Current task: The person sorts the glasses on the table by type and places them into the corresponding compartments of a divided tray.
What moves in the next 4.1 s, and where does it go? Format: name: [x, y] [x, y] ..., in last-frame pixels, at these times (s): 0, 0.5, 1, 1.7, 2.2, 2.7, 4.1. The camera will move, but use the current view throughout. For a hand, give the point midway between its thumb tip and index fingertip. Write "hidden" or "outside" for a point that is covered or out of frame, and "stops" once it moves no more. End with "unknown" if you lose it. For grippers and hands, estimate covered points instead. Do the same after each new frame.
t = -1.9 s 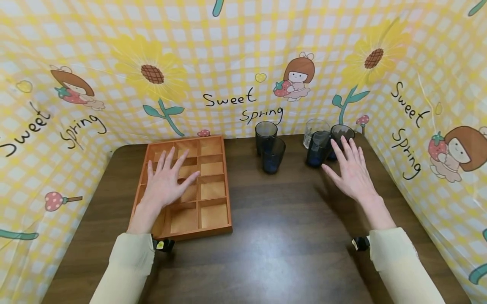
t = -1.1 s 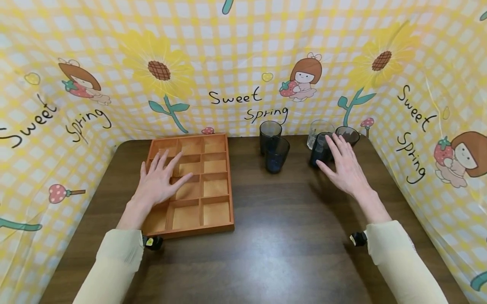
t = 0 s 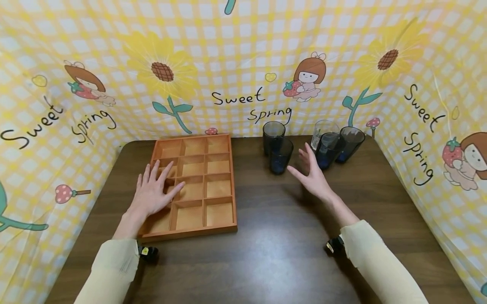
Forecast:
dark smoky tumbler: [281, 157] [281, 157] [281, 155] [281, 156] [266, 154] [249, 144] [228, 137]
left hand: [171, 172] [174, 171] [174, 172] [175, 175] [174, 175] [175, 170] [182, 174]
right hand: [289, 154] [279, 156] [272, 155] [269, 155] [256, 152] [240, 144] [219, 133]

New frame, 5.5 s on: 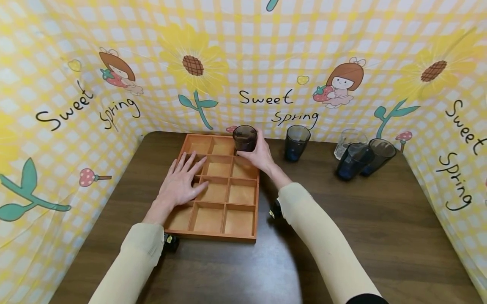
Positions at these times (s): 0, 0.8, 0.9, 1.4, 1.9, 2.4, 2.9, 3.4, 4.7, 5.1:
right hand: [236, 139] [241, 134] [242, 135] [258, 140] [287, 145] [311, 143] [298, 144] [286, 140] [288, 139] [282, 141]

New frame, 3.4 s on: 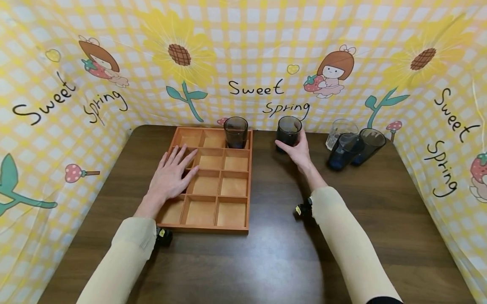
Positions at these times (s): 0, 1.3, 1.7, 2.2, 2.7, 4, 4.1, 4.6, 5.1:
dark smoky tumbler: [288, 134] [289, 138] [282, 140] [266, 141] [251, 145] [233, 152] stops
right hand: [277, 131] [280, 130] [273, 132] [256, 133] [241, 137] [224, 149] [224, 149] [225, 151] [230, 150]

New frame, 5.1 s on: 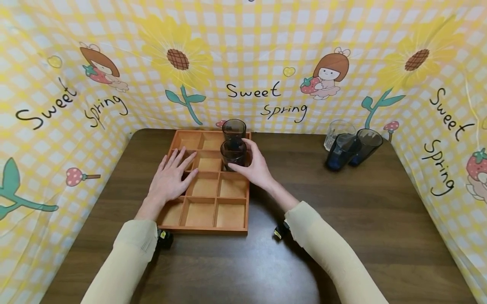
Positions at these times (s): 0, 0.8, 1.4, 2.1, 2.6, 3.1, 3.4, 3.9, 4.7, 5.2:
dark smoky tumbler: [341, 152] [341, 152] [341, 152] [341, 152] [341, 152] [339, 151] [336, 151] [321, 155] [299, 160] [280, 166]
right hand: [229, 152] [280, 156] [316, 164] [340, 164] [333, 156] [328, 148] [323, 147] [312, 148] [289, 153] [272, 157]

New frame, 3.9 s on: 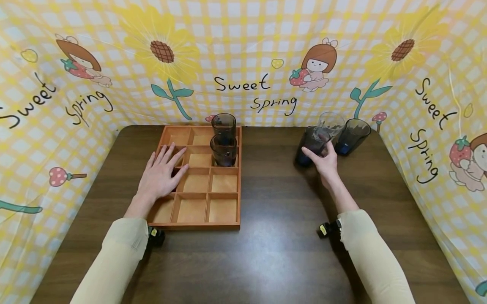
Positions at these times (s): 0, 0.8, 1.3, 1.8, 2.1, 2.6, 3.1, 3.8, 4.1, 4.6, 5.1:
dark smoky tumbler: [311, 147] [290, 153] [271, 160] [255, 162] [247, 162] [225, 166] [219, 173] [224, 172] stops
right hand: [302, 141] [280, 146] [263, 150] [246, 152] [238, 152] [219, 164] [211, 172] [216, 172] [228, 167] [291, 157] [350, 146]

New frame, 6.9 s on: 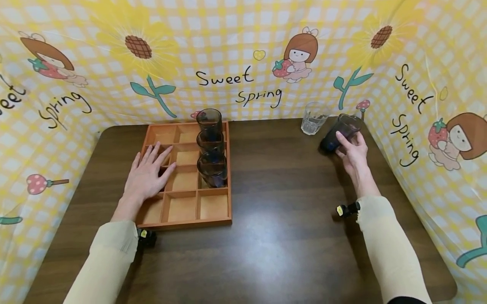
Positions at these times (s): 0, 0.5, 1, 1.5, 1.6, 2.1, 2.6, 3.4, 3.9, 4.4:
dark smoky tumbler: [339, 135] [322, 138] [301, 146] [277, 156] [271, 161] [250, 163] [236, 180] [212, 195] [205, 197] [203, 201]
right hand: [332, 129] [319, 130] [296, 139] [272, 147] [265, 151] [246, 154] [231, 170] [209, 189] [202, 196] [199, 202]

